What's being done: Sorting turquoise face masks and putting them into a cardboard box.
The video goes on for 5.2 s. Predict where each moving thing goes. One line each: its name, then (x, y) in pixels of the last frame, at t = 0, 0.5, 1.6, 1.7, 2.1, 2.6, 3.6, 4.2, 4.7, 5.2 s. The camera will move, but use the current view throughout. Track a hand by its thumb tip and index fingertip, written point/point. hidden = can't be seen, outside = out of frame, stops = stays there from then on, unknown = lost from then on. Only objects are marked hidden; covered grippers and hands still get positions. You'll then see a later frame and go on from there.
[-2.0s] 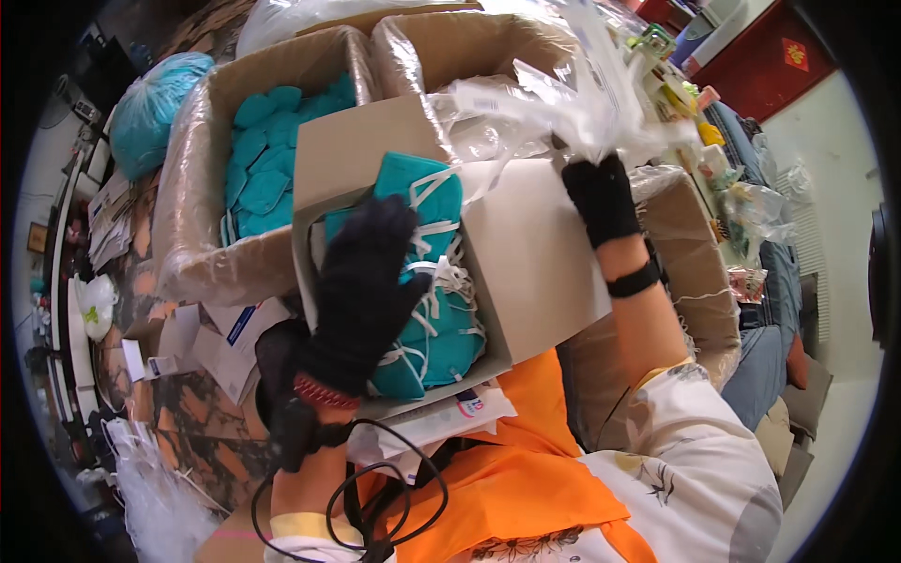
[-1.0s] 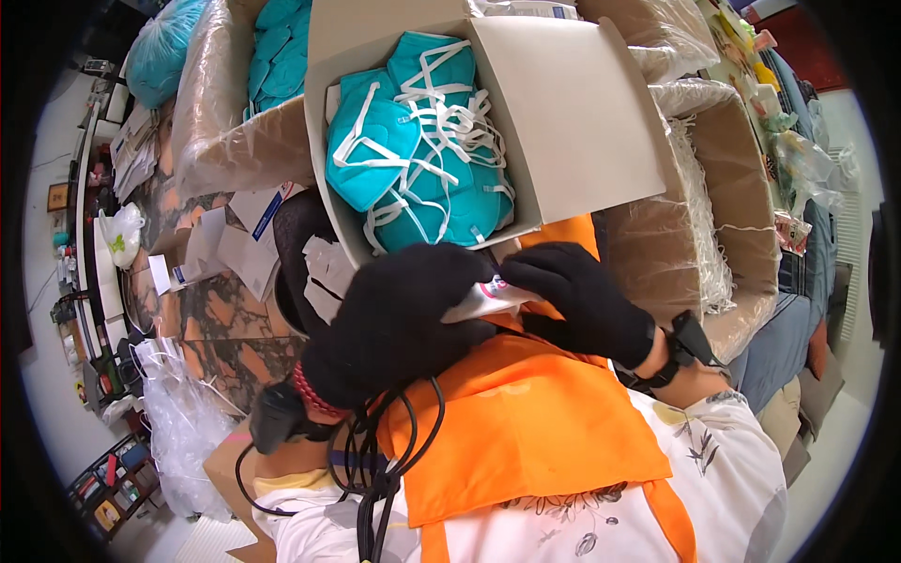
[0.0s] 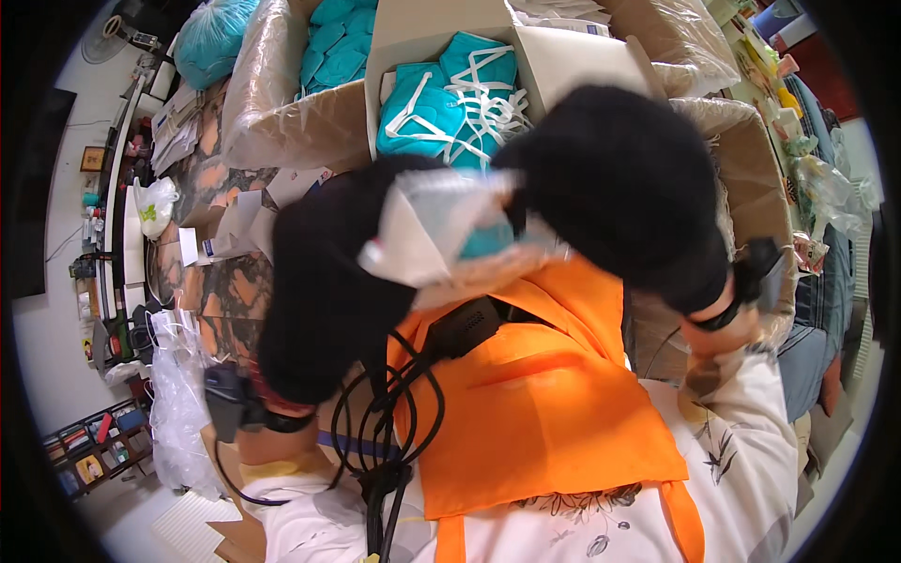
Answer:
stack of plastic mask packets: (450, 232) (448, 67) (478, 88) (475, 96) (451, 82) (466, 94) (490, 100) (480, 118) (495, 136) (511, 72)
left hand: (438, 231)/(441, 185) (417, 51)/(391, 19) (453, 62)/(441, 45) (427, 54)/(431, 50) (371, 39)/(391, 36) (410, 64)/(406, 49) (443, 54)/(425, 25) (452, 60)/(450, 65) (438, 47)/(457, 57) (390, 90)/(388, 71)
right hand: (527, 184)/(511, 156) (578, 18)/outside (486, 112)/(547, 6) (488, 116)/(550, 5) (516, 107)/(536, 40) (525, 83)/(542, 36) (492, 115)/(547, 11) (486, 114)/(525, 70) (539, 157)/(538, 133) (618, 60)/(625, 64)

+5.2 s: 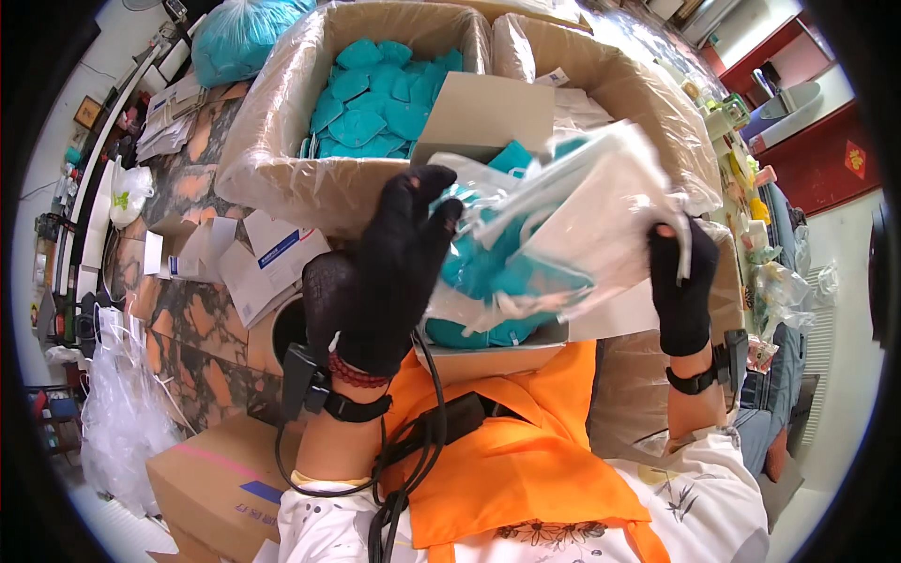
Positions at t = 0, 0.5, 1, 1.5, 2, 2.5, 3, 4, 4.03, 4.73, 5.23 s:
stack of plastic mask packets: (563, 225) (597, 250) (587, 277) (595, 198) (653, 183) (629, 217) (599, 229) (602, 231) (605, 231) (658, 224) (651, 230)
turquoise face mask: (472, 253) (479, 270) (493, 160) (460, 222) hidden hidden hidden hidden hidden hidden hidden
left hand: (446, 210)/(442, 181) (465, 212)/(433, 174) (453, 125)/(454, 112) (432, 155)/(438, 128) (474, 254)/(460, 223) (540, 225)/(532, 193) (540, 248)/(533, 210) (526, 242)/(517, 219) (525, 237)/(515, 220) (545, 241)/(533, 208) (535, 235)/(520, 186)
right hand: (651, 228)/(653, 228) (675, 233)/(666, 243) (662, 234)/(648, 192) (653, 192)/(652, 180) (715, 208)/(728, 170) (698, 216)/(687, 186) (670, 212)/(646, 184) (668, 220)/(653, 197) (670, 222)/(657, 200) (612, 281)/(598, 235) (597, 269)/(583, 224)

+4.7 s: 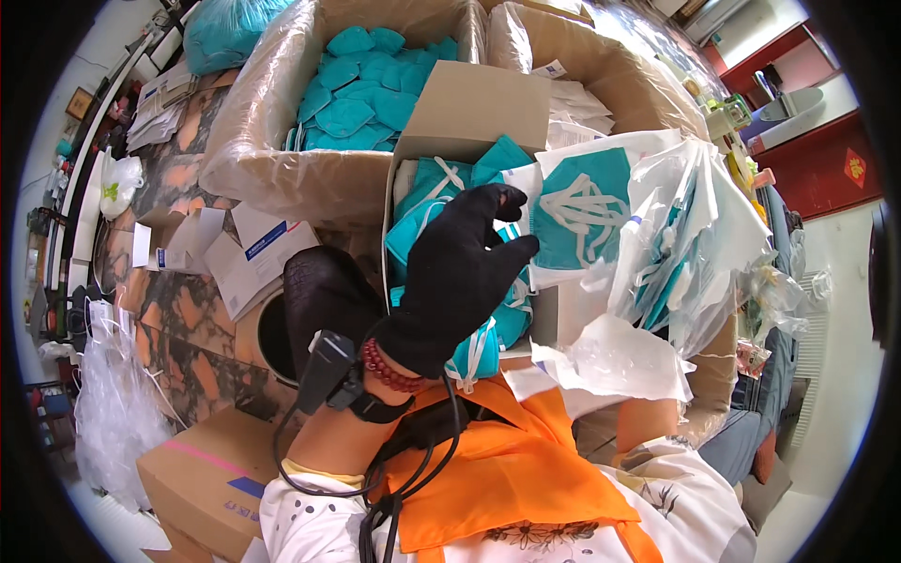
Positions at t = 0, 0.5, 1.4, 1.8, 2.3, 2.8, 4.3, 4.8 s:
stack of plastic mask packets: (655, 232) (647, 238) (608, 232) (618, 202) (627, 236) (590, 227) (613, 216) (594, 232)
turquoise face mask: (580, 211) (565, 220) (547, 226) (516, 168) (510, 220) hidden hidden hidden
left hand: (533, 246)/(521, 210) (522, 238)/(508, 186) (525, 245)/(520, 236) (498, 227)/(493, 217) (487, 211)/(478, 188) (558, 282)/(556, 236) (518, 236)/(522, 206) (555, 253)/(543, 228)
right hand: (602, 290)/(589, 240) (587, 277)/(574, 228) (575, 285)/(559, 238) (646, 221)/(638, 192) (648, 246)/(635, 216) (647, 224)/(622, 200) (645, 246)/(674, 215) (649, 239)/(652, 215)

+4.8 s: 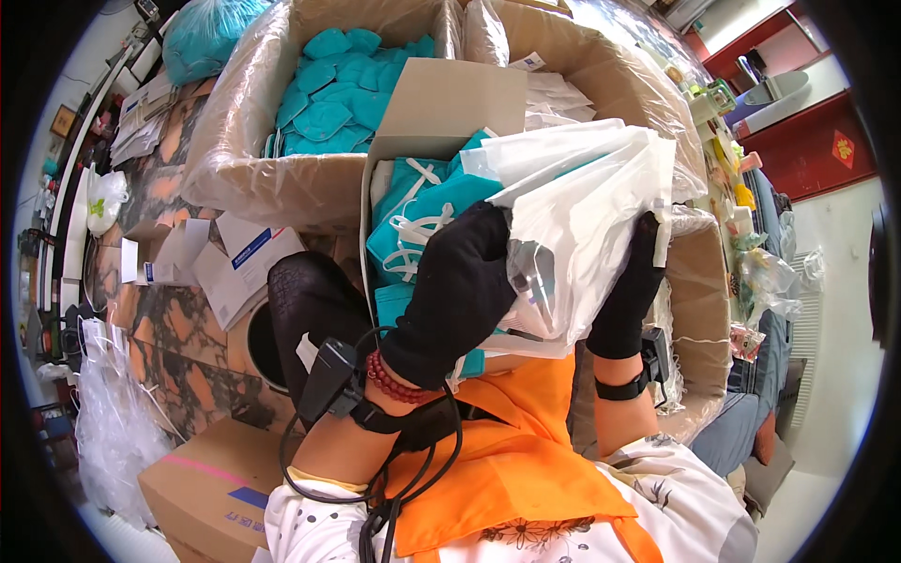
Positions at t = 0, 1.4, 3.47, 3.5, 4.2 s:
stack of plastic mask packets: (580, 225) (599, 176) (569, 123) stops
stack of turquoise masks: hidden hidden (431, 222) (429, 221) (466, 270)
left hand: (539, 249)/(526, 224) (448, 383)/(478, 320) (378, 199)/(378, 172) (389, 198)/(385, 168) (436, 272)/(418, 253)
right hand: (637, 230)/(639, 206) (620, 216)/(623, 195) (529, 252)/(550, 223) (521, 250)/(545, 218) (514, 274)/(517, 252)

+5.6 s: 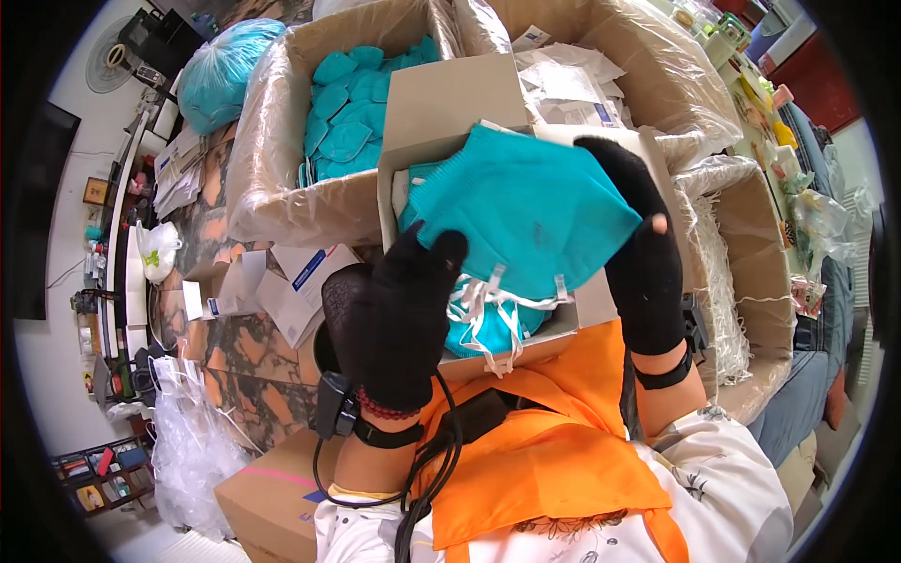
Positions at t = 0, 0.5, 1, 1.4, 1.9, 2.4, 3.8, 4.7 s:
stack of turquoise masks: (528, 211) (527, 191) (541, 185) (668, 127) (777, 191) (601, 295) (507, 225) (655, 115)
left hand: (444, 271)/(444, 243) (520, 266)/(500, 211) (471, 264)/(455, 214) (474, 255)/(476, 243) (473, 240)/(443, 195) (482, 227)/(473, 199) (405, 203)/(415, 188) (489, 272)/(510, 272)
right hand: (618, 231)/(577, 168) (533, 235)/(525, 218) (538, 222)/(539, 204) (659, 191)/(663, 153) (741, 247)/(735, 200) (593, 316)/(585, 278) (531, 248)/(529, 202) (618, 201)/(637, 157)

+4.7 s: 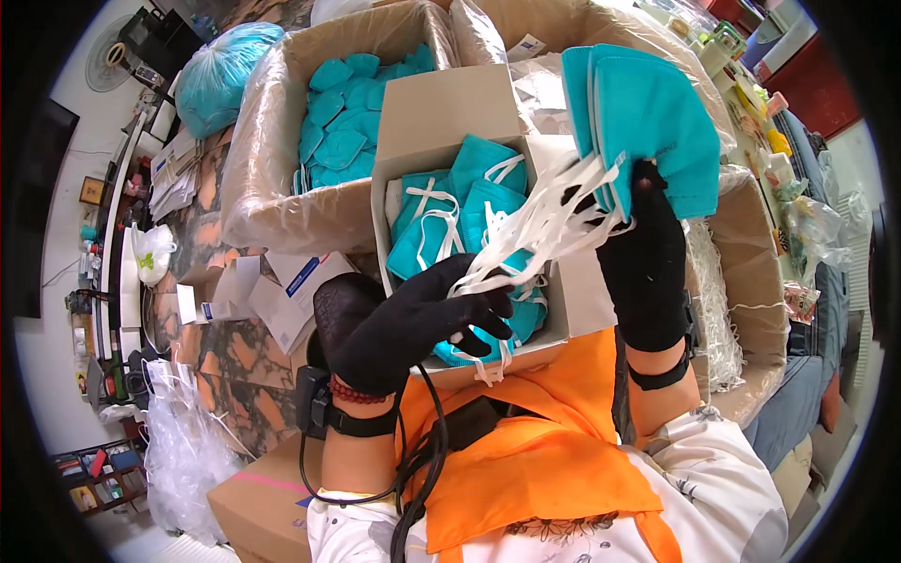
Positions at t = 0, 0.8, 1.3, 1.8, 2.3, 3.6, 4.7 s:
stack of turquoise masks: (645, 127) (653, 127) (589, 354) (560, 325) (599, 375) (494, 100) (473, 356)
left hand: (478, 283)/(500, 283) (494, 298)/(518, 317) (497, 319)/(506, 274) (489, 333)/(523, 299) (490, 437)/(497, 420) (331, 302)/(317, 275) (464, 336)/(472, 318)
right hand: (608, 212)/(627, 168) (619, 208)/(597, 142) (582, 349)/(547, 330) (551, 352)/(530, 309) (590, 390)/(562, 357) (576, 211)/(541, 125) (520, 383)/(491, 355)

